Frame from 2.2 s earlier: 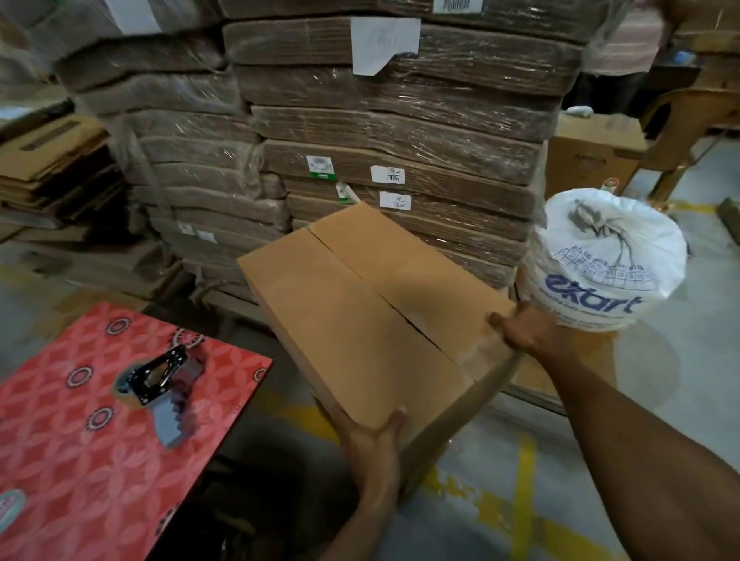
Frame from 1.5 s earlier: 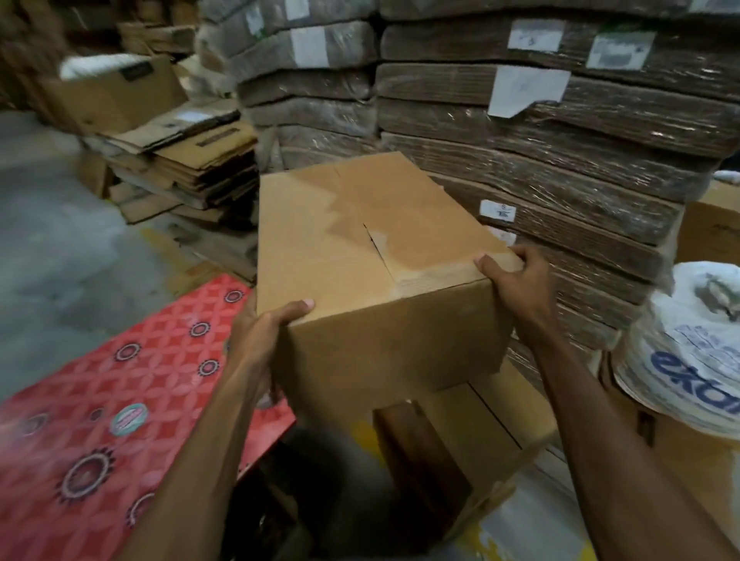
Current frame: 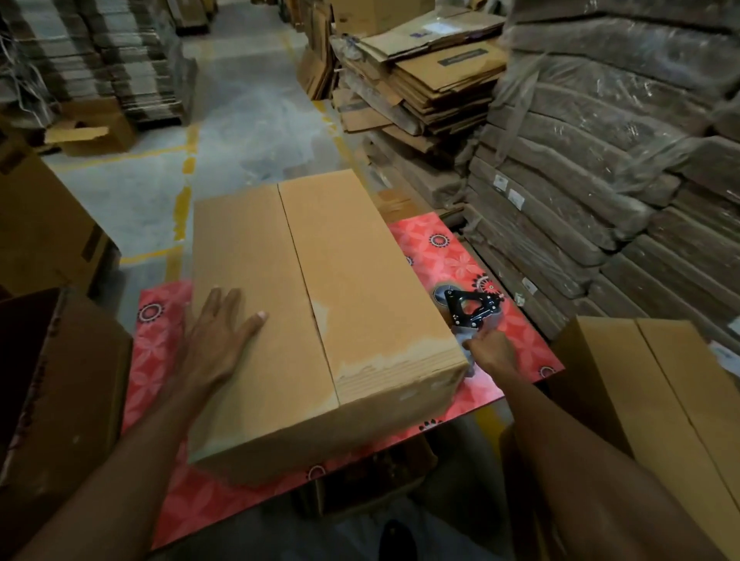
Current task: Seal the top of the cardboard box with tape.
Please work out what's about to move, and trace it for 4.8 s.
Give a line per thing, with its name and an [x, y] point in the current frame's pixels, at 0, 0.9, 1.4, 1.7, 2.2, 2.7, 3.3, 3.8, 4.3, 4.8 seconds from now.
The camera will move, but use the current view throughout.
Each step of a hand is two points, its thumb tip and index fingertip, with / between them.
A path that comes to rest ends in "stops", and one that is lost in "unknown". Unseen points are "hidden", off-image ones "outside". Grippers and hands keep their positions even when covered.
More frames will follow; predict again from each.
plain brown cardboard box: [318, 324] [360, 315] [402, 312] stops
tape dispenser gun with clear tape roll: [468, 310] [471, 173] [361, 180] [320, 173] [298, 174] [305, 173] [308, 169] [304, 182] [336, 204] [329, 205]
left hand: [260, 313]/[234, 288] [319, 313]/[284, 293] [292, 221]/[302, 248] [276, 186]/[294, 207] [279, 205]/[288, 212] [280, 206]/[283, 204] [266, 186]/[291, 198] [271, 191]/[275, 197] [278, 188]/[280, 192] [287, 199]/[286, 204]
right hand: [466, 343]/[471, 353] [464, 210]/[465, 210] [382, 236]/[372, 228] [336, 227]/[324, 216] [306, 223]/[301, 213] [310, 219]/[302, 208] [310, 213]/[305, 204] [301, 214]/[310, 218] [329, 237]/[340, 240] [329, 239]/[336, 248]

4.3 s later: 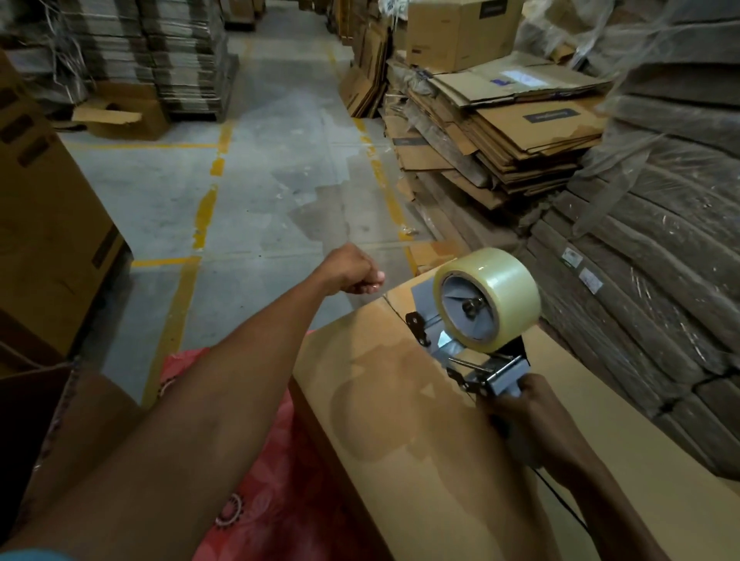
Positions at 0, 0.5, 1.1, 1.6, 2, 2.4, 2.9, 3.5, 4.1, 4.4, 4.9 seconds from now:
plain brown cardboard box: [486, 428] [486, 428] [486, 428] [456, 408] [446, 401] [436, 394] [417, 375] [415, 371] [419, 391] [425, 392] [437, 402]
tape dispenser gun with clear tape roll: [474, 335] [462, 333] [436, 329] [413, 309] [486, 393] [467, 365] [472, 371] [543, 438] [577, 487] outside outside
left hand: [377, 279]/[378, 284] [382, 291]/[379, 295] [378, 309]/[375, 300] [348, 286]/[347, 270] unknown
right hand: [475, 398]/[491, 407] [476, 402]/[480, 414] [456, 398]/[459, 406] [432, 366]/[435, 374] [513, 472]/[527, 487] [488, 433]/[499, 454] [497, 440]/[507, 460] [575, 522]/[600, 556] outside outside outside

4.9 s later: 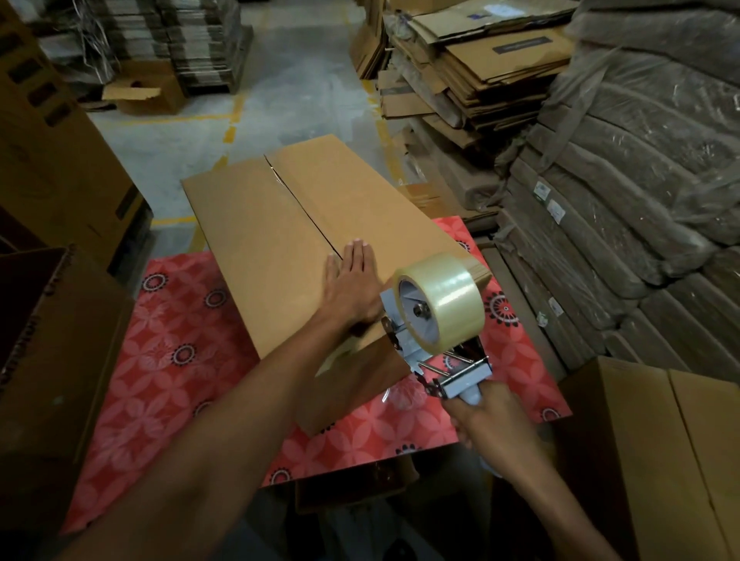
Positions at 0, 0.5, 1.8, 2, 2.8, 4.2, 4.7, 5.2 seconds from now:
plain brown cardboard box: [330, 266] [332, 269] [332, 281] [328, 285] [324, 257] [319, 268] [321, 270] [316, 275]
tape dispenser gun with clear tape roll: [439, 335] [455, 374] [526, 358] [502, 358] [506, 366] stops
left hand: [391, 284]/[364, 243] [401, 272]/[363, 242] [388, 346]/[389, 292] [382, 353]/[375, 296] [271, 182]/[271, 167] [298, 240]/[310, 218] [314, 268]/[327, 242] [328, 295]/[344, 265]
right hand: [446, 401]/[458, 423] [464, 444]/[473, 465] [504, 410]/[518, 406] [491, 408]/[506, 413] [287, 192]/[285, 188] [293, 253]/[308, 231] [306, 292]/[325, 266] [330, 337]/[349, 303]

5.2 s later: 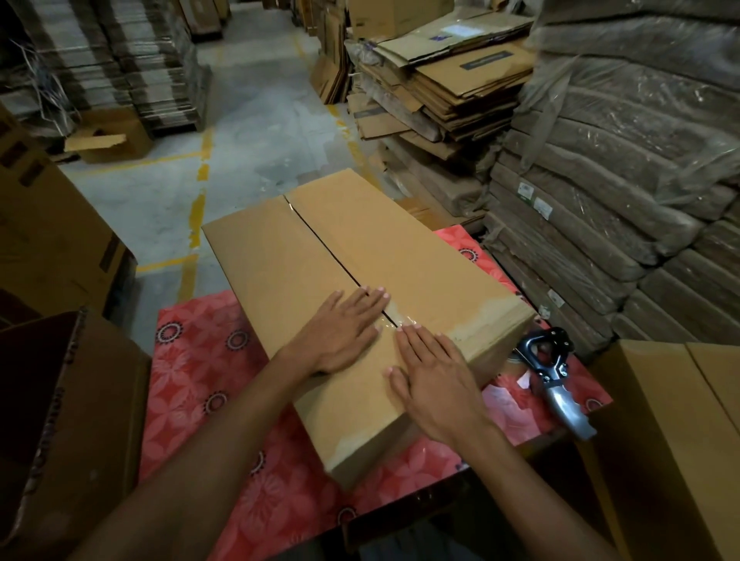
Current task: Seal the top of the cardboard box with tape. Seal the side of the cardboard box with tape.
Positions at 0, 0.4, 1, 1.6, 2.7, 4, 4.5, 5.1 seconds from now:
plain brown cardboard box: [358, 303] [362, 313] [324, 318] [278, 347] [316, 321] [343, 309] stops
tape dispenser gun with clear tape roll: [546, 368] [546, 368] [546, 368] [546, 368] [592, 211] [526, 202] [504, 199] [483, 205]
left hand: [376, 322]/[385, 289] [386, 336]/[388, 299] [359, 380]/[334, 336] [438, 364]/[414, 313] [485, 306]/[453, 284] [457, 216]/[460, 226] [423, 183]/[426, 186] [429, 187]/[429, 195]
right hand: [394, 364]/[400, 327] [413, 421]/[445, 370] [398, 410]/[438, 354] [447, 361]/[440, 330] [558, 268]/[561, 270] [504, 262]/[503, 256] [486, 241]/[488, 262] [473, 252]/[477, 261]

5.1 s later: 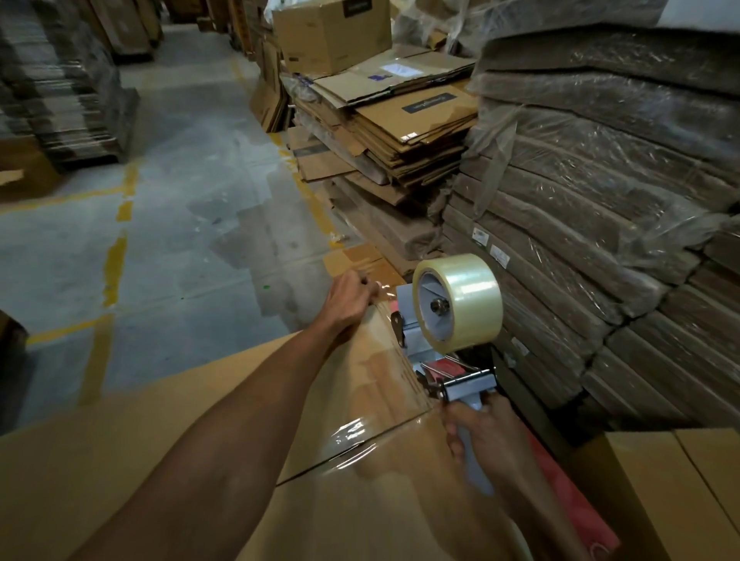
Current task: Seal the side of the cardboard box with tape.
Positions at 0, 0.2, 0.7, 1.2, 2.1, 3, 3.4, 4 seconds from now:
tape dispenser gun with clear tape roll: [449, 341] [445, 337] [430, 342] [428, 341] [521, 416] [572, 403] [525, 402] [459, 377]
left hand: [376, 283]/[377, 297] [377, 287]/[376, 302] [378, 294]/[378, 296] [385, 326]/[390, 316] [441, 360]/[427, 342] [454, 359]/[468, 364] [420, 358]/[431, 379] [381, 344]/[394, 341]
right hand: [440, 405]/[449, 432] [440, 403]/[446, 425] [435, 408]/[435, 425] [434, 399]/[439, 425] [502, 489]/[505, 522] [512, 468]/[511, 465] [484, 469]/[488, 463] [459, 448]/[460, 446]

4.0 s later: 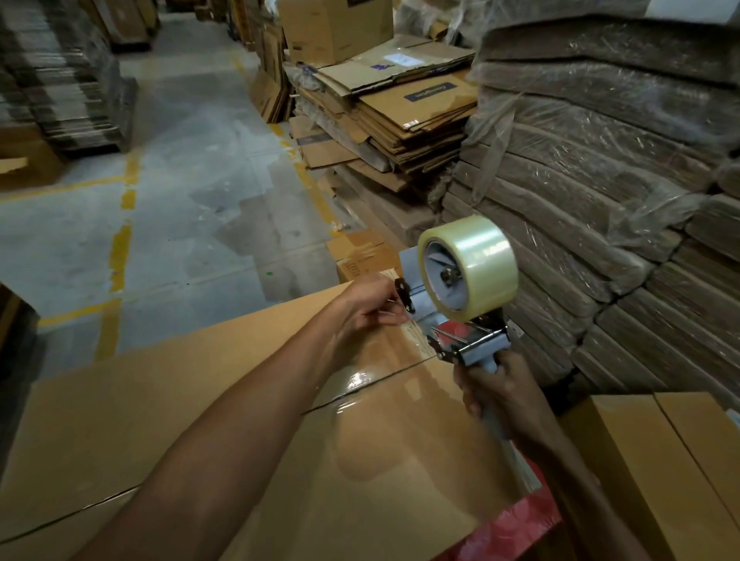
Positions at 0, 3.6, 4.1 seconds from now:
plain brown cardboard box: [272, 434] [246, 432] [245, 446]
left hand: [389, 301]/[402, 297] [418, 319]/[404, 327] [460, 334]/[462, 335]

